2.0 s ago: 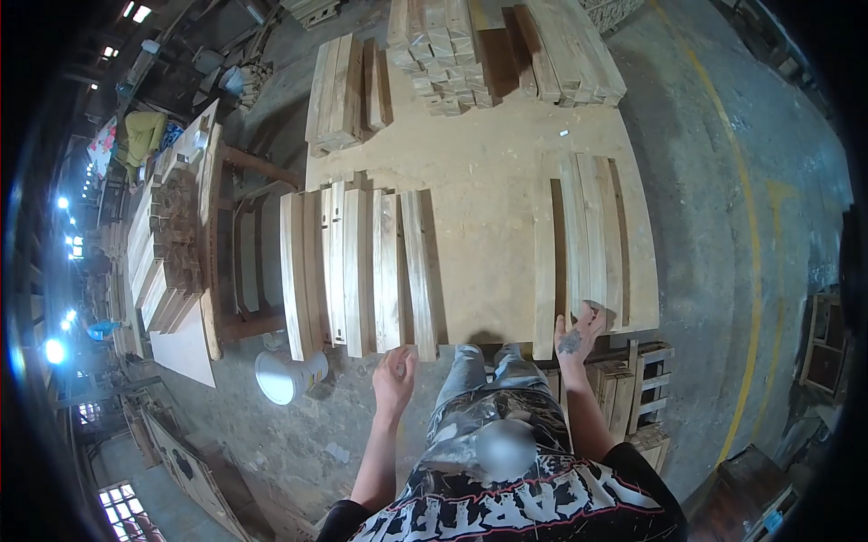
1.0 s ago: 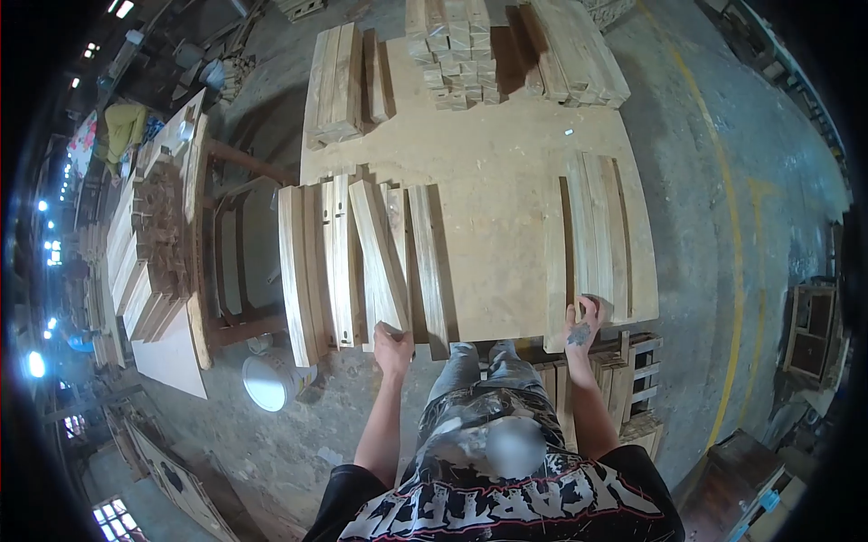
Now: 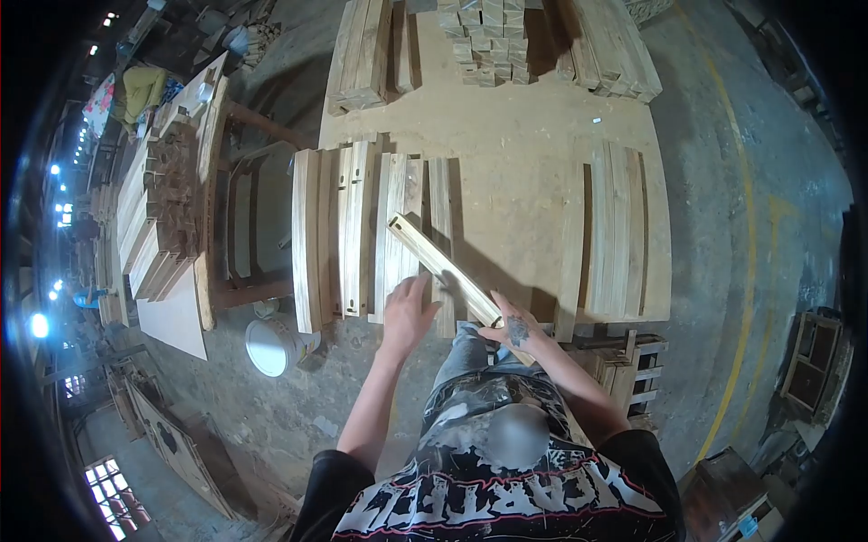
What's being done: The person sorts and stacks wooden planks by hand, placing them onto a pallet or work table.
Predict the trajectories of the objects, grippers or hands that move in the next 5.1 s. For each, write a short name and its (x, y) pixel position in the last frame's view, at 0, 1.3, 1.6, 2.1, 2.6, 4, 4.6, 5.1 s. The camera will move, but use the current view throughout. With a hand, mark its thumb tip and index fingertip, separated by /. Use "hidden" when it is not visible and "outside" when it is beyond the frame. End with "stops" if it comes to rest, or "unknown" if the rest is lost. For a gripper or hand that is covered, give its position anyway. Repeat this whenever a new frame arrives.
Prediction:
pale wooden plank: (458, 287) (472, 239) (487, 228) (487, 225) (485, 222) (487, 235) stops
pale wooden plank: (306, 240) (306, 240) (306, 240) (306, 240) (306, 240) (307, 229) (365, 223) (333, 226)
left hand: (439, 305)/(426, 275) (480, 274)/(456, 278) (497, 260)/(474, 260) (498, 257)/(478, 261) (498, 258)/(478, 261) (314, 259)/(286, 244) (372, 252)/(347, 233) (334, 246)/(312, 234)
right hand: (482, 332)/(495, 289) (587, 317)/(603, 303) (594, 310)/(609, 298) (590, 305)/(609, 290) (584, 297)/(604, 280) (587, 306)/(614, 292) (588, 393)/(609, 394) (573, 373)/(593, 369)

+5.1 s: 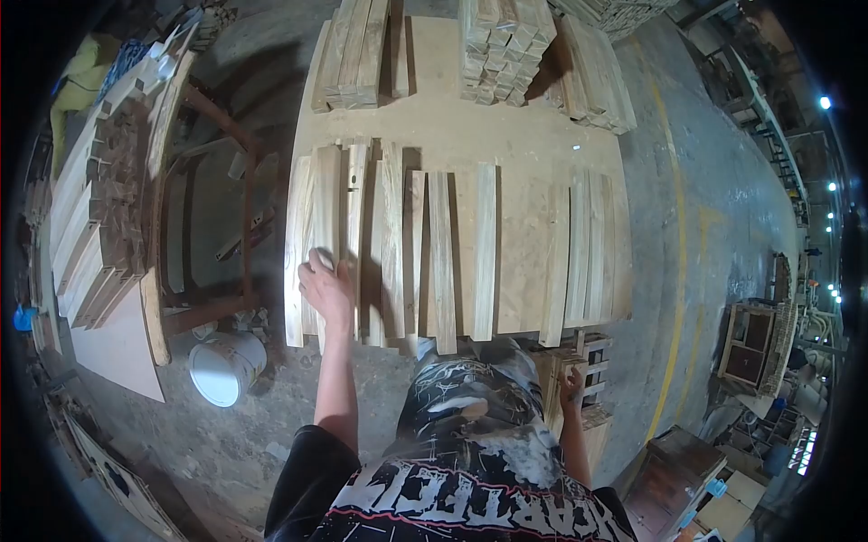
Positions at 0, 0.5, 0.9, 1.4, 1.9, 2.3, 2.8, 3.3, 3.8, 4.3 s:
pale wooden plank: (327, 240) (323, 250) (323, 250) (323, 250) (326, 242) (382, 241) (406, 252) stops
wood-grained plank with slots: (393, 241) (394, 244) (394, 267) (415, 252) (432, 247) stops
wooden plank with mortise slots: (331, 244) (331, 244) (331, 244) (331, 244) (331, 244) (331, 244) (332, 249) (330, 243) (335, 301) (355, 271)
wooden plank with mortise slots: (355, 240) (355, 240) (355, 240) (355, 240) (355, 240) (355, 240) (351, 244) (347, 247) (356, 298) (377, 267)
left hand: (338, 264)/(312, 250) (400, 267)/(381, 250) (378, 266)/(418, 269) (409, 266)/(389, 258) (336, 255)/(317, 250) (389, 259)/(373, 250) (350, 208)/(334, 198) (375, 169)/(358, 143) (372, 302)/(342, 276) (383, 279)/(353, 250)
right hand: (559, 373)/(574, 367) (559, 378)/(568, 374) (557, 355)/(565, 344) (553, 344)/(558, 333) (548, 355)/(556, 343) (548, 354)/(555, 341) (544, 359)/(552, 344) (556, 394)/(565, 385) (543, 357)/(550, 346) (541, 348)/(547, 335)

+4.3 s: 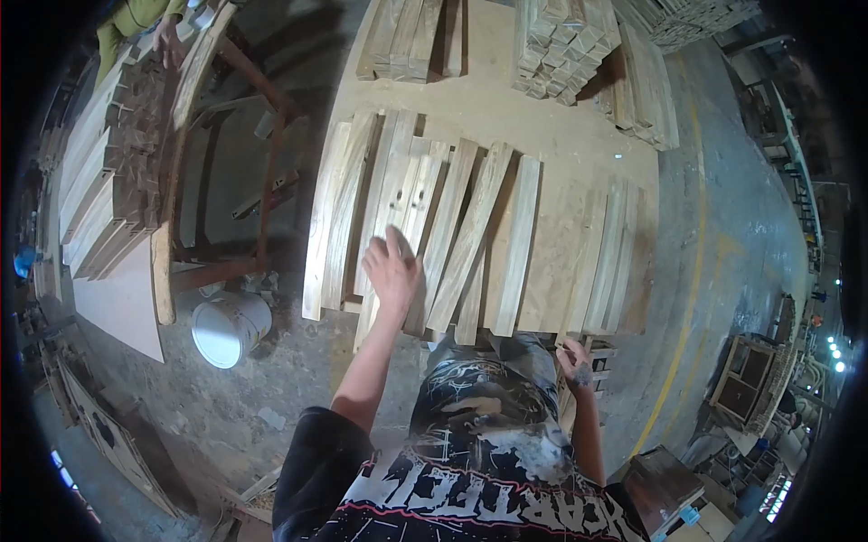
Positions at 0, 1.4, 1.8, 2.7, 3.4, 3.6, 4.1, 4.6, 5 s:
pale wooden plank: (518, 247) (518, 247) (518, 247) (518, 247) (518, 247) (518, 247) (502, 239) (503, 252) (492, 251)
wooden plank with mortise slots: (384, 248) (385, 227) (457, 241) (496, 290) (547, 259) (539, 260) (547, 267) (549, 268) (528, 263)
left hand: (414, 261)/(388, 228) (353, 310)/(383, 314) (479, 315)/(499, 329) (564, 349)/(556, 353) (531, 312)/(520, 310) (518, 321)/(499, 314) (516, 320)/(496, 304) (529, 318)/(508, 304) (546, 294)/(533, 282)
right hand: (560, 352)/(566, 339) (543, 344)/(550, 330) (558, 334)/(558, 322) (541, 329)/(530, 295) (563, 306)/(561, 287) (552, 305)/(556, 287) (569, 306)/(551, 303) (570, 306)/(544, 308) (564, 326)/(558, 311)

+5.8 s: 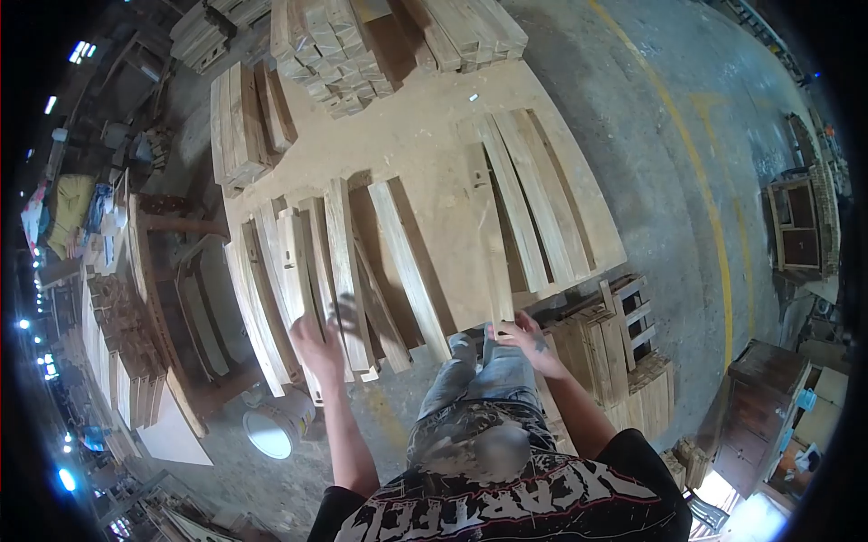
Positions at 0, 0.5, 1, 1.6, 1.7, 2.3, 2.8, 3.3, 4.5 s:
wooden plank with mortise slots: (491, 244) (490, 247) (481, 251) (484, 242) (484, 242) (484, 242) (484, 242) (482, 234) (522, 179)
pale plank with mortise slots: (515, 201) (515, 201) (515, 201) (508, 194) (507, 194) (523, 217) (513, 237) (509, 217) (545, 167)
left hand: (326, 322)/(306, 313) (429, 329)/(418, 320) (425, 316)/(406, 303) (418, 261)/(392, 261) stops
right hand: (504, 323)/(504, 315) (519, 318)/(489, 333) (504, 322)/(496, 329) (521, 269)/(535, 243) (520, 266)/(534, 234) (551, 274)/(526, 276) (547, 298)/(542, 311) (475, 288)/(465, 257) (530, 197)/(547, 160)

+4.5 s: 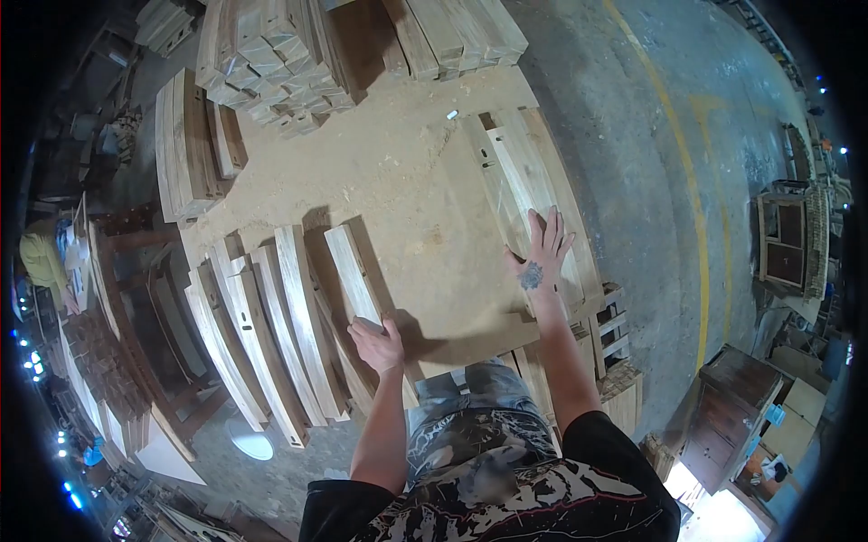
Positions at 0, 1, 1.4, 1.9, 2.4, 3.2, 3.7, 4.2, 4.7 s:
left hand: (384, 319)/(358, 319) (384, 314)/(359, 314) (479, 370)/(467, 347) (552, 461)/(560, 455) (561, 422)/(560, 414) (592, 345)/(586, 335) (589, 348)/(580, 340) (577, 346)/(571, 336) (571, 314)/(561, 313)
right hand: (509, 250)/(535, 211) (466, 488)/(457, 480) (463, 511)/(456, 503) (501, 484)/(505, 487) (514, 462)/(511, 466) (524, 412)/(515, 408) (567, 372)/(557, 363) (565, 370)/(552, 364) (559, 358)/(549, 355)

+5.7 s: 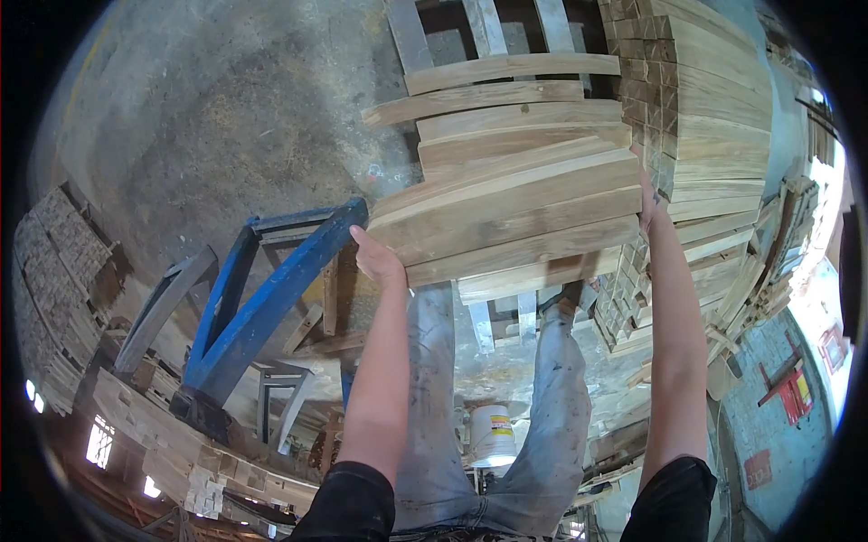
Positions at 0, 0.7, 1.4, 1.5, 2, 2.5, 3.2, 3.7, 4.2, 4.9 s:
bundle of wooden planks: (505, 214) (497, 229) (533, 448) (523, 502) outside (230, 533) (186, 477) (184, 484) stops
left hand: (350, 226)/(380, 239) (362, 201)/(395, 198) (361, 422)/(392, 397) (347, 490)/(378, 460) (208, 536)/(212, 510) (152, 474)/(161, 466) (247, 480)/(262, 475) (299, 469)/(298, 466) (344, 527)/(341, 514) (458, 509)/(444, 494)
right hand: (637, 147)/(607, 158) (616, 169)/(598, 173) (707, 390)/(684, 374) (721, 418)/(699, 401) (582, 444)/(535, 413) outside/(351, 501) (230, 507)/(249, 471) (523, 459)/(542, 433) (563, 498)/(568, 479) (562, 487)/(557, 471)

